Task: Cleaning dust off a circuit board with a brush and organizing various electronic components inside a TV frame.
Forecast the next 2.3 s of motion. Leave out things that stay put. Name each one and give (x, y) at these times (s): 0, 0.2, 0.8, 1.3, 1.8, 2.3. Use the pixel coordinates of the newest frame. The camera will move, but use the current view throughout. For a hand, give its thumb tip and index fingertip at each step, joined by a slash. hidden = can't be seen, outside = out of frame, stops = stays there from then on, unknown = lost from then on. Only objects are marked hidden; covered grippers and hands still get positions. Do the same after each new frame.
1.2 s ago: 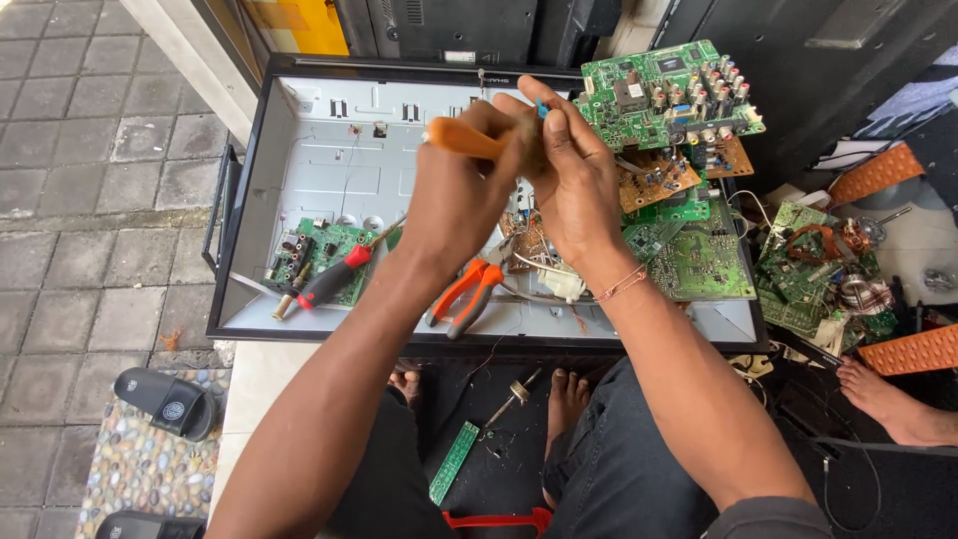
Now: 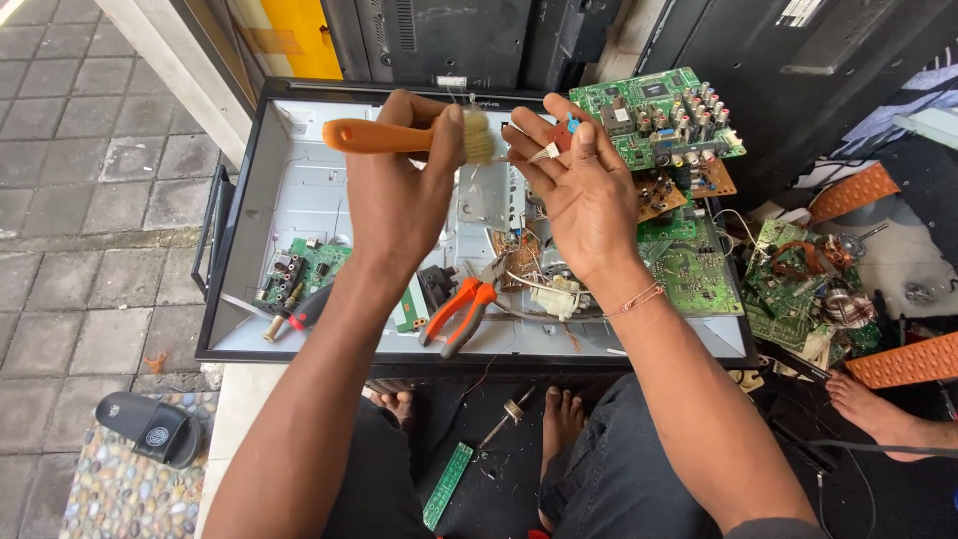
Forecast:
orange-handled paintbrush: (407, 138) (457, 167) (391, 145) (381, 150) (414, 176) (344, 183)
small brown circuit board with white cable: (560, 138) (577, 131) (440, 71) (451, 178) (497, 194) (542, 120)
left hand: (455, 111)/(449, 132) (479, 168)/(466, 187) (438, 122)/(460, 142) (420, 114)/(447, 138) (469, 148)/(477, 159) (367, 194)/(339, 222)
right hand: (585, 129)/(549, 102) (609, 123)/(573, 94) (529, 140)/(510, 132) (467, 212)/(451, 225) (507, 198)/(485, 192) (615, 107)/(595, 90)

